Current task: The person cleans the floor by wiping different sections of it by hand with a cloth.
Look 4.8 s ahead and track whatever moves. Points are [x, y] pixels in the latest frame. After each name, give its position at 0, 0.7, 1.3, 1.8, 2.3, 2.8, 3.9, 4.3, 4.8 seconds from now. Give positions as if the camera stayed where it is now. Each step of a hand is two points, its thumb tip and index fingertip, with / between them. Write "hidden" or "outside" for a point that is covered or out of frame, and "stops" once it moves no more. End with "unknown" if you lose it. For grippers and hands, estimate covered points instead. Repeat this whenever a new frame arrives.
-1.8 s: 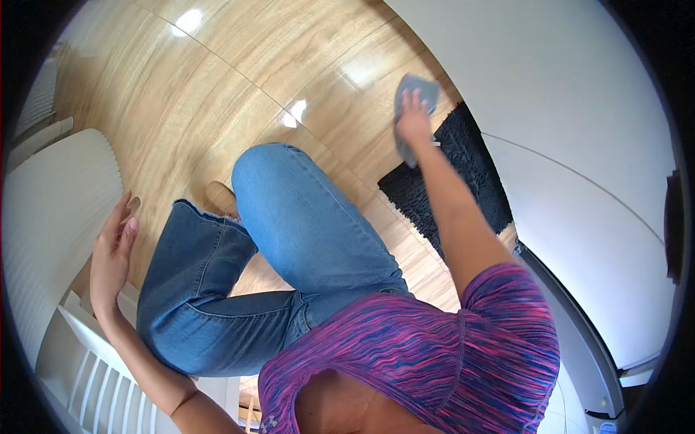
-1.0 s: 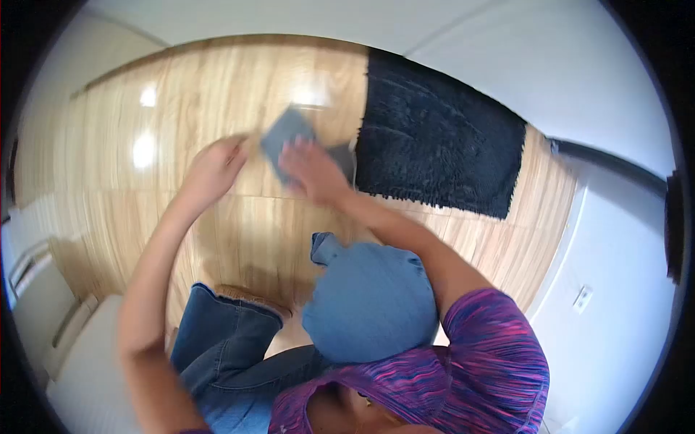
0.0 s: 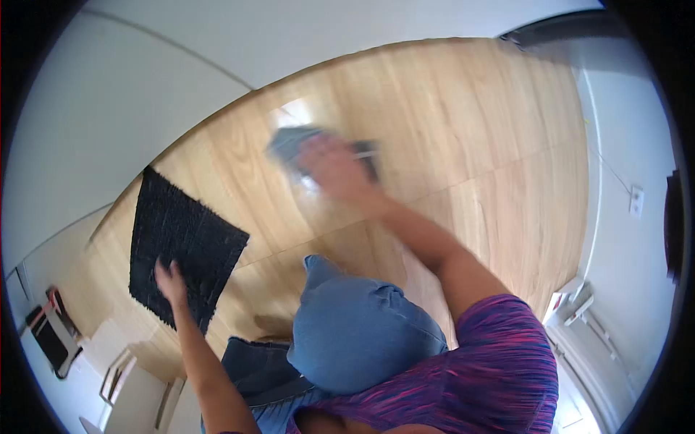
gray cleaning cloth: [318, 153] [220, 155] [291, 249] [424, 161] [493, 121] [190, 205] [118, 254] [136, 307] [137, 195]
black shaggy mat: [179, 250] [180, 251] [180, 252] [310, 164] [370, 135] [166, 182] stops
right hand: [317, 173]/[307, 154] [217, 172]/[208, 155] [292, 263]/[277, 258] [395, 126]/[417, 122] [484, 87]/[499, 93] [199, 227]/[189, 199] [119, 256]/[114, 251] [140, 311]/[136, 308] [130, 203]/[135, 182]

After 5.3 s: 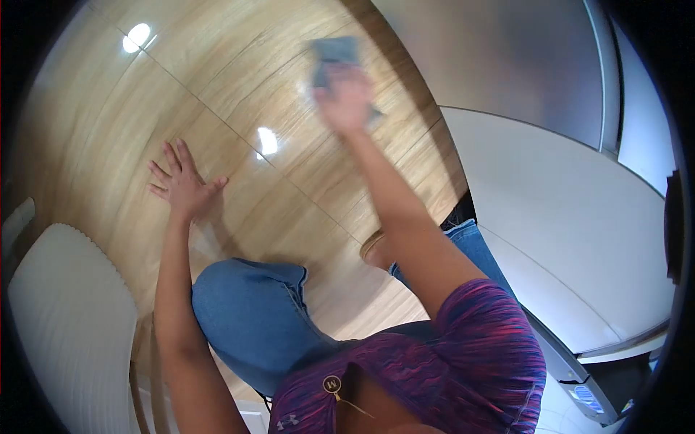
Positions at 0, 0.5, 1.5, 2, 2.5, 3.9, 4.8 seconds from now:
gray cleaning cloth: [339, 72] [266, 153] [319, 219] [152, 255] [132, 257] outside outside
left hand: [220, 180]/[179, 139] [215, 166]/[177, 139] [329, 229]/[333, 210] [165, 246]/[143, 240] [137, 240]/[116, 248] unknown
right hand: [315, 90]/[329, 69] [246, 180]/[262, 148] [321, 152]/[332, 126] [317, 139]/[329, 119] [252, 106]/[262, 58] outside outside

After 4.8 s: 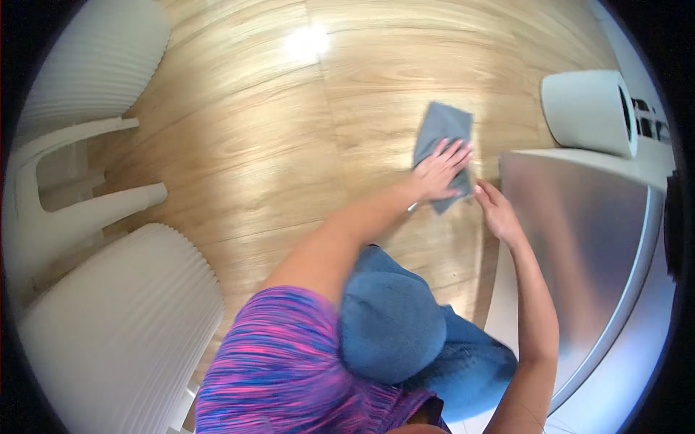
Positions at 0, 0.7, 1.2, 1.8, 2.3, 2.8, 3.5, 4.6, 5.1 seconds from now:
gray cleaning cloth: [444, 150] [295, 129] [187, 187] [185, 210] [293, 175] [163, 148] [137, 196] [142, 151] [111, 157]
left hand: [460, 194]/[472, 159] [317, 148]/[313, 126] [200, 185]/[182, 177] [206, 210]/[180, 204] [338, 210]/[311, 170] [177, 138]/[158, 139] [125, 227]/[125, 204] [159, 146]/[141, 137] [99, 138]/[98, 144]
right hand: [476, 188]/[482, 181] [416, 209]/[455, 176] [417, 210]/[455, 176] [418, 210]/[455, 177] [419, 209]/[456, 175] [469, 163]/[482, 149] [461, 55]/[459, 58] [230, 64]/[231, 31] unknown

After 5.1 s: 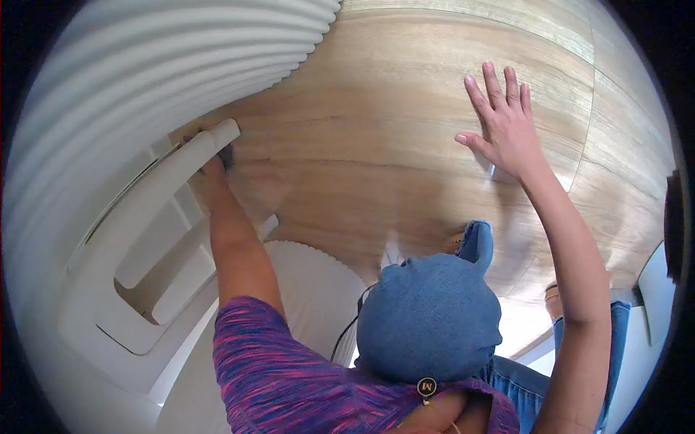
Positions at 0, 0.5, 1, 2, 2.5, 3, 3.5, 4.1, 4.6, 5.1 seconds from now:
gray cleaning cloth: [223, 155] [321, 145] [351, 86] hidden hidden [588, 187] [521, 131] [669, 211] [660, 153] [631, 214]
left hand: [199, 137]/[195, 138] [359, 126]/[311, 117] [384, 68]/[338, 55] [391, 29]/[347, 10] [383, 31]/[348, 11] [391, 30]/[356, 8] [399, 30]/[362, 10] [461, 10]/outside unknown

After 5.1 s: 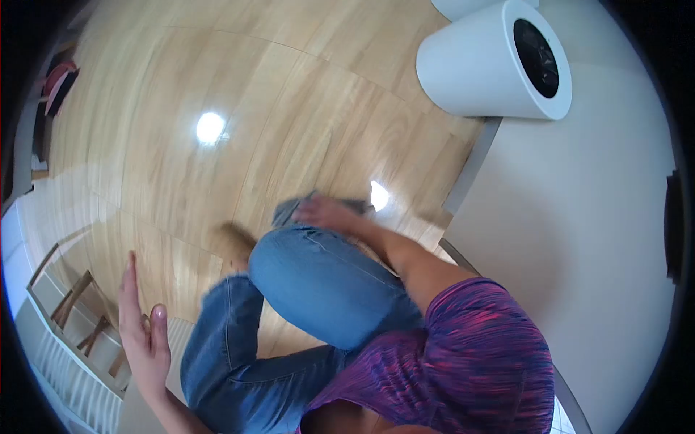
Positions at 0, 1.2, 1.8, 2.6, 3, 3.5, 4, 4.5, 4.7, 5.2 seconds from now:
gray cleaning cloth: [314, 212] [429, 191] [429, 260] [212, 136] [151, 121] [158, 215] [160, 301] [101, 162] [127, 174] [129, 142]
left hand: [160, 299]/[132, 256] [114, 228]/[109, 199] [120, 211]/[117, 181] [236, 142]/[222, 122] [156, 112]/[149, 104] [165, 206]/[152, 203] [153, 297]/[150, 302] [102, 152]/[94, 153] [134, 172]/[125, 164] [132, 128]/[125, 131]
right hand: [313, 224]/[298, 219] [410, 195]/[424, 177] [421, 244]/[444, 249] [249, 82]/[262, 72] [282, 108]/[293, 73] [290, 105]/[300, 72] [185, 169]/[164, 149] [187, 169]/[165, 148] [187, 169]/[164, 148] [167, 151]/[168, 130]

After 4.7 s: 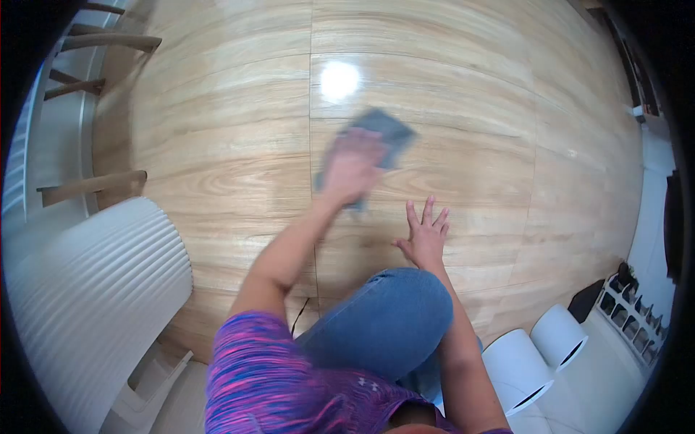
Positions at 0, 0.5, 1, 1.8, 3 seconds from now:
gray cleaning cloth: [368, 149] [404, 130] [382, 121] [397, 157] [479, 264]
left hand: [377, 168]/[383, 144] [427, 138]/[415, 114] [360, 128]/[339, 110] [371, 126]/[344, 105] [364, 124]/[341, 103]
right hand: [396, 243]/[410, 200] [413, 216]/[427, 192] [362, 130]/[360, 107] [387, 172]/[385, 152] [461, 254]/[482, 251]

